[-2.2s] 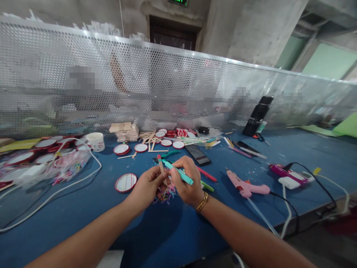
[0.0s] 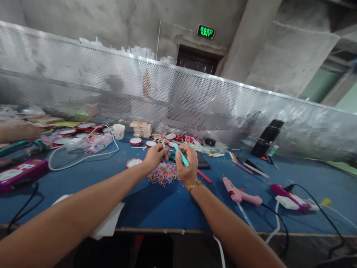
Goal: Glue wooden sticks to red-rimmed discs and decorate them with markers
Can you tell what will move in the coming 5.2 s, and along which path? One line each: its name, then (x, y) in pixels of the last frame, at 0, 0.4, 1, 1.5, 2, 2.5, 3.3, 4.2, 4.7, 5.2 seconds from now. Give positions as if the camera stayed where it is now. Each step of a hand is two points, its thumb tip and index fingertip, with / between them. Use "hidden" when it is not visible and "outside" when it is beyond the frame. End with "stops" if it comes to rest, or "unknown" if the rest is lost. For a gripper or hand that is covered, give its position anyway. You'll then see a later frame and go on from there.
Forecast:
wooden stick with colored tip: (164, 147) (167, 152) stops
left hand: (171, 148)/(169, 150) (176, 155)/(171, 158) stops
right hand: (178, 153)/(179, 148) (177, 154)/(177, 156) (176, 155)/(176, 157) (174, 155)/(175, 157) (176, 154)/(176, 156) stops

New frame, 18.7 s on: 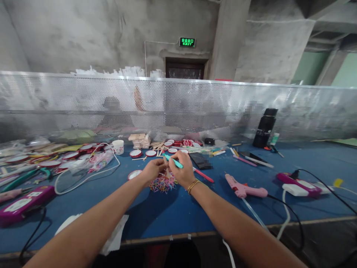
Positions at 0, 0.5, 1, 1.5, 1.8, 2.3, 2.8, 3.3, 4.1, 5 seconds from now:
teal marker: (174, 161) (174, 161) (173, 162) (173, 162) (173, 161) (172, 162) (174, 161) (174, 160) (175, 163) (170, 167)
left hand: (172, 164)/(169, 167) (172, 164)/(169, 167) (171, 163)/(169, 166) (171, 163)/(169, 167) (171, 163)/(169, 167) (172, 163)/(169, 166) (172, 163)/(170, 167) (172, 163)/(169, 167) (170, 162)/(169, 166) (164, 161)/(163, 165)
right hand: (171, 160)/(171, 162) (171, 160)/(171, 162) (171, 160)/(171, 162) (171, 160)/(171, 162) (171, 160)/(171, 161) (170, 160)/(171, 161) (171, 159)/(171, 161) (171, 159)/(172, 161) (167, 160)/(167, 160) (164, 166)/(162, 162)

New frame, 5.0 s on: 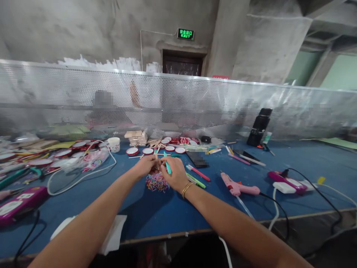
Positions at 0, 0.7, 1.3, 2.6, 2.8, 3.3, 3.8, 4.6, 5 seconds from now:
left hand: (162, 161)/(160, 165) (167, 165)/(165, 169) stops
right hand: (162, 166)/(160, 162) (168, 161)/(164, 158) (167, 163)/(167, 161) (167, 163)/(166, 167) stops

